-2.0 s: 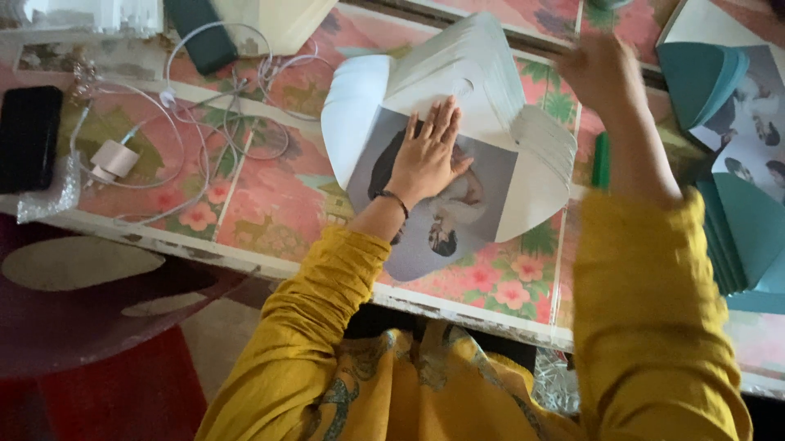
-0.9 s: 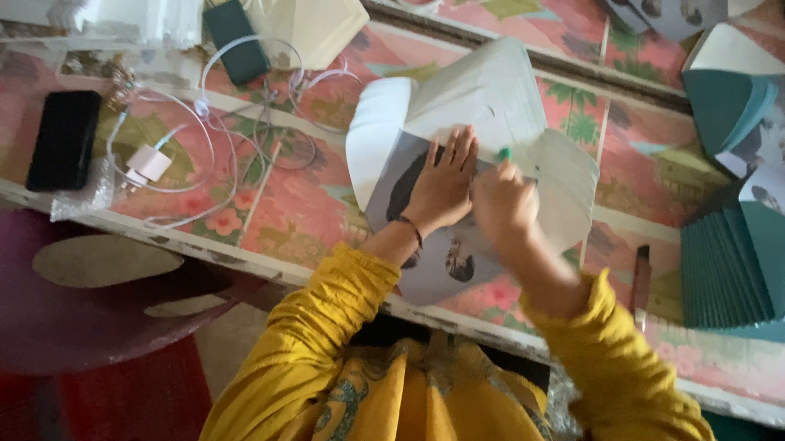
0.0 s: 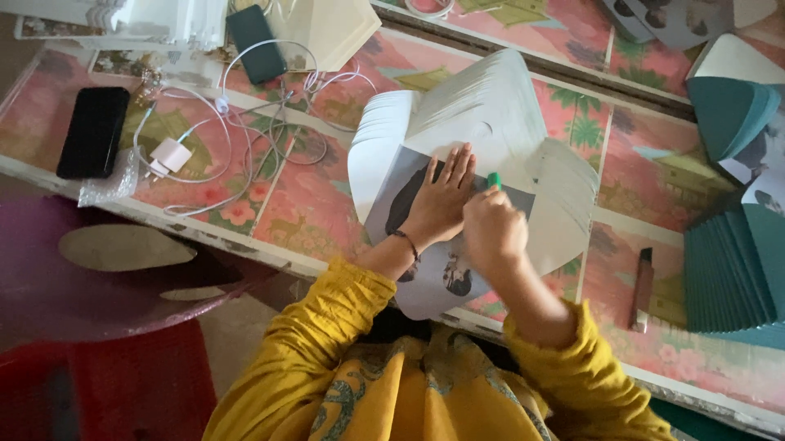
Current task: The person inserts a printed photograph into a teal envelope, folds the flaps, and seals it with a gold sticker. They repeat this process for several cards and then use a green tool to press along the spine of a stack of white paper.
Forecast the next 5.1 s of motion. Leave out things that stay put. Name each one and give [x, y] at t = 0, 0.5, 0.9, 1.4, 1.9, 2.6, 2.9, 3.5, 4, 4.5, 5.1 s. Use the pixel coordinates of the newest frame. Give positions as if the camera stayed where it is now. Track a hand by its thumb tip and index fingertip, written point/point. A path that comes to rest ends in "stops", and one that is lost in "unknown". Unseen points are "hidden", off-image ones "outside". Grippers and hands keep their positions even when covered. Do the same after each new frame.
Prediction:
green plastic folding tool: [494, 184] [492, 198] [512, 175] [510, 174] [513, 156] [488, 228] [521, 147] [511, 156] [503, 167] [478, 218] [483, 223]
stack of white photo-printed envelope blanks: [469, 184] [468, 191] [465, 189] [461, 196] [455, 199] [455, 211] [456, 208] [454, 213] [450, 214] [449, 219] [450, 223]
left hand: [469, 201]/[475, 155] [475, 215]/[470, 166] [477, 221]/[468, 171] [476, 229]/[464, 179] [474, 235]/[460, 184] [471, 246]/[458, 195] [470, 247]/[457, 195] [467, 253]/[454, 203] [467, 258]/[454, 207] [462, 260]/[450, 209] [462, 267]/[449, 215]
right hand: [487, 200]/[494, 197] [484, 219]/[494, 208] [490, 203]/[500, 197] [495, 202]/[505, 189] [501, 182]/[510, 175] [488, 250]/[495, 231] [517, 176]/[523, 164] [505, 180]/[512, 174] [503, 193]/[510, 184] [480, 239]/[488, 225] [483, 243]/[490, 233]

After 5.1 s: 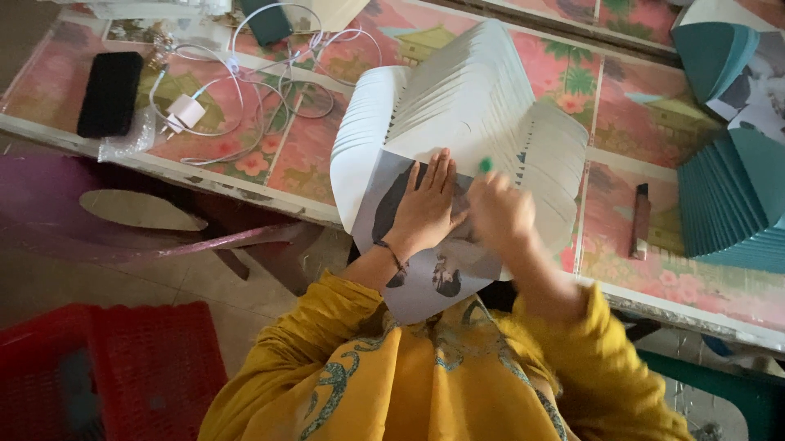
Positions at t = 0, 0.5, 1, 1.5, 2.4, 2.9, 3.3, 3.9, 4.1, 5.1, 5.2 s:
green plastic folding tool: [486, 168] [478, 194] [492, 203] [491, 204] [531, 121] [515, 141] [502, 159] [496, 151] [495, 155] [490, 178] [495, 195]
stack of white photo-printed envelope blanks: [454, 172] [452, 171] [452, 174] [455, 174] [456, 177] [446, 184] [447, 183] [446, 184] stops
left hand: [468, 213]/[453, 162] [465, 214]/[451, 165] [466, 219]/[450, 166] [488, 118]/[479, 74] [478, 128]/[470, 91] [471, 132]/[462, 95] [470, 139]/[461, 100] [468, 144]/[460, 105] [465, 146]/[457, 108] [462, 153]/[455, 114] [462, 154]/[455, 115]
right hand: [486, 189]/[493, 180] [480, 220]/[488, 201] [489, 226]/[497, 210] [494, 224]/[497, 216] [520, 145]/[529, 143] [538, 115]/[536, 110] [510, 180]/[514, 164] [496, 167]/[504, 165] [521, 119]/[528, 114] [496, 206]/[498, 196] [509, 226]/[507, 210]

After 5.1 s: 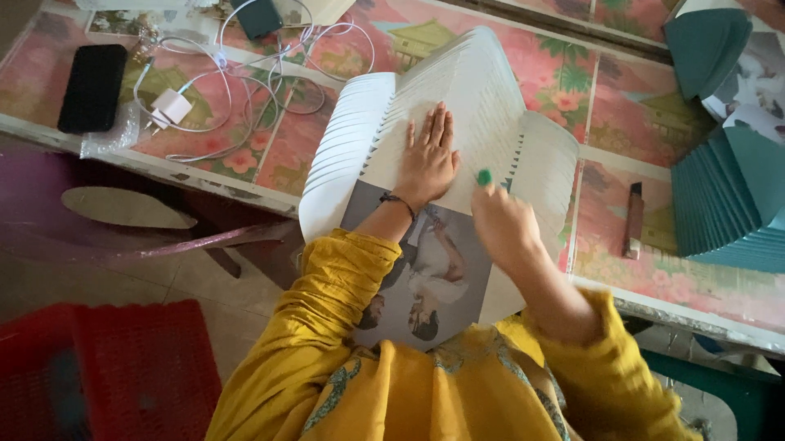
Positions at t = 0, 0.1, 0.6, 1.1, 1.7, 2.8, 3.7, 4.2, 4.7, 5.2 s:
green plastic folding tool: [485, 180] [490, 198] [603, 150] [599, 165] stops
right hand: [491, 209]/[492, 198] [503, 229]/[502, 213] [603, 169]/[610, 153] [501, 148]/[498, 138] [498, 151]/[495, 135] [501, 144]/[496, 125] [497, 141]/[497, 119] [495, 142]/[495, 120] [505, 132]/[508, 122] [495, 117]/[500, 124]

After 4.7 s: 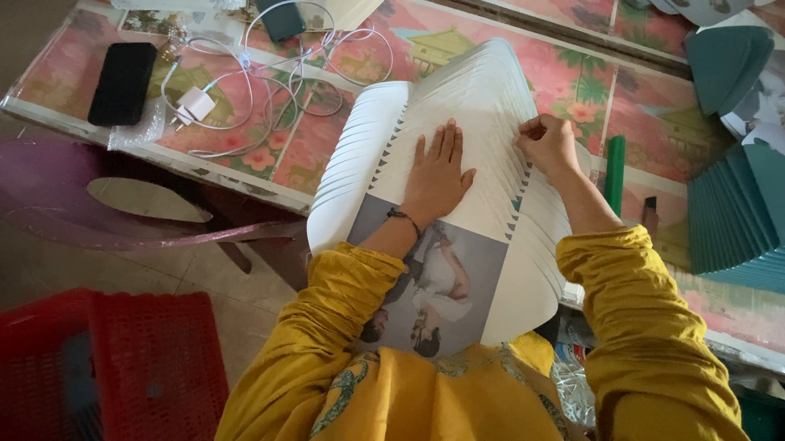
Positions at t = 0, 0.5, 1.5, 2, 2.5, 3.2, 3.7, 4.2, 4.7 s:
stack of white photo-printed envelope blanks: [446, 198] [447, 199] [444, 201] [445, 200] [443, 203] [469, 153] [472, 134] [468, 141] [465, 142]
left hand: [473, 168]/[460, 130] [472, 168]/[460, 129] [473, 173]/[459, 136] [471, 176]/[459, 139] [472, 179]/[472, 145] [494, 115]/[494, 82] [504, 113]/[500, 66] [508, 107]/[497, 69] [508, 106]/[498, 68]
right hand: [519, 140]/[523, 130] [510, 125]/[514, 132] [513, 122]/[523, 126] [511, 127]/[515, 131] [514, 93]/[529, 93] [537, 37]/[549, 38] [570, 18]/[567, 17] [546, 74]/[549, 66] [535, 61]/[539, 69]

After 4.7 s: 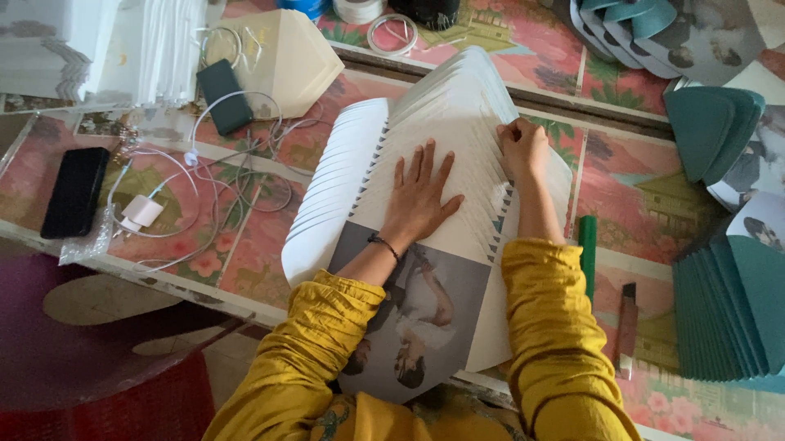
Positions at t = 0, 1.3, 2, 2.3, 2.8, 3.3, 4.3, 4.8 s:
left hand: [464, 196]/[452, 155] [460, 202]/[448, 161] [459, 205]/[447, 165] [457, 207]/[446, 167] [457, 209]/[445, 168] [458, 210]/[446, 169] [455, 216]/[443, 175] [455, 217]/[444, 176]
right hand: [501, 130]/[506, 137] [507, 127]/[513, 131] [502, 125]/[507, 134] [500, 127]/[505, 136] [499, 132]/[509, 139] [497, 125]/[518, 127] [502, 125]/[509, 134] [519, 124]/[511, 114]

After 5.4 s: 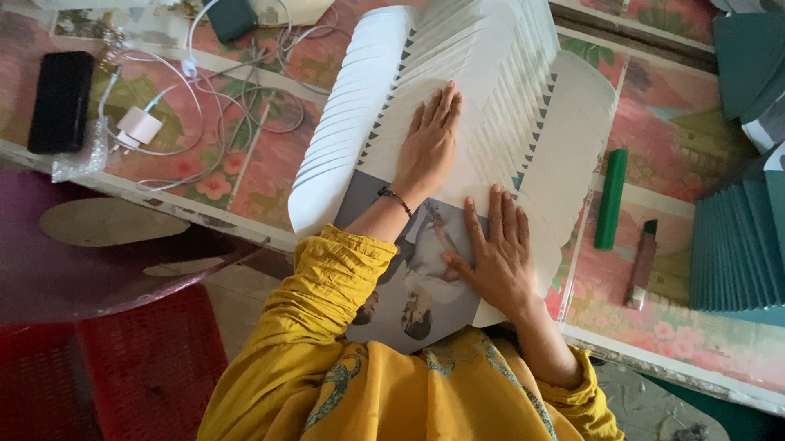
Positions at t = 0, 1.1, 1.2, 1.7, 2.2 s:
left hand: [453, 135]/[459, 96] [495, 121]/[490, 74] stops
right hand: [441, 253]/[469, 199] [440, 255]/[467, 198] [441, 256]/[467, 199] [514, 241]/[538, 204] [571, 134]/[576, 127]

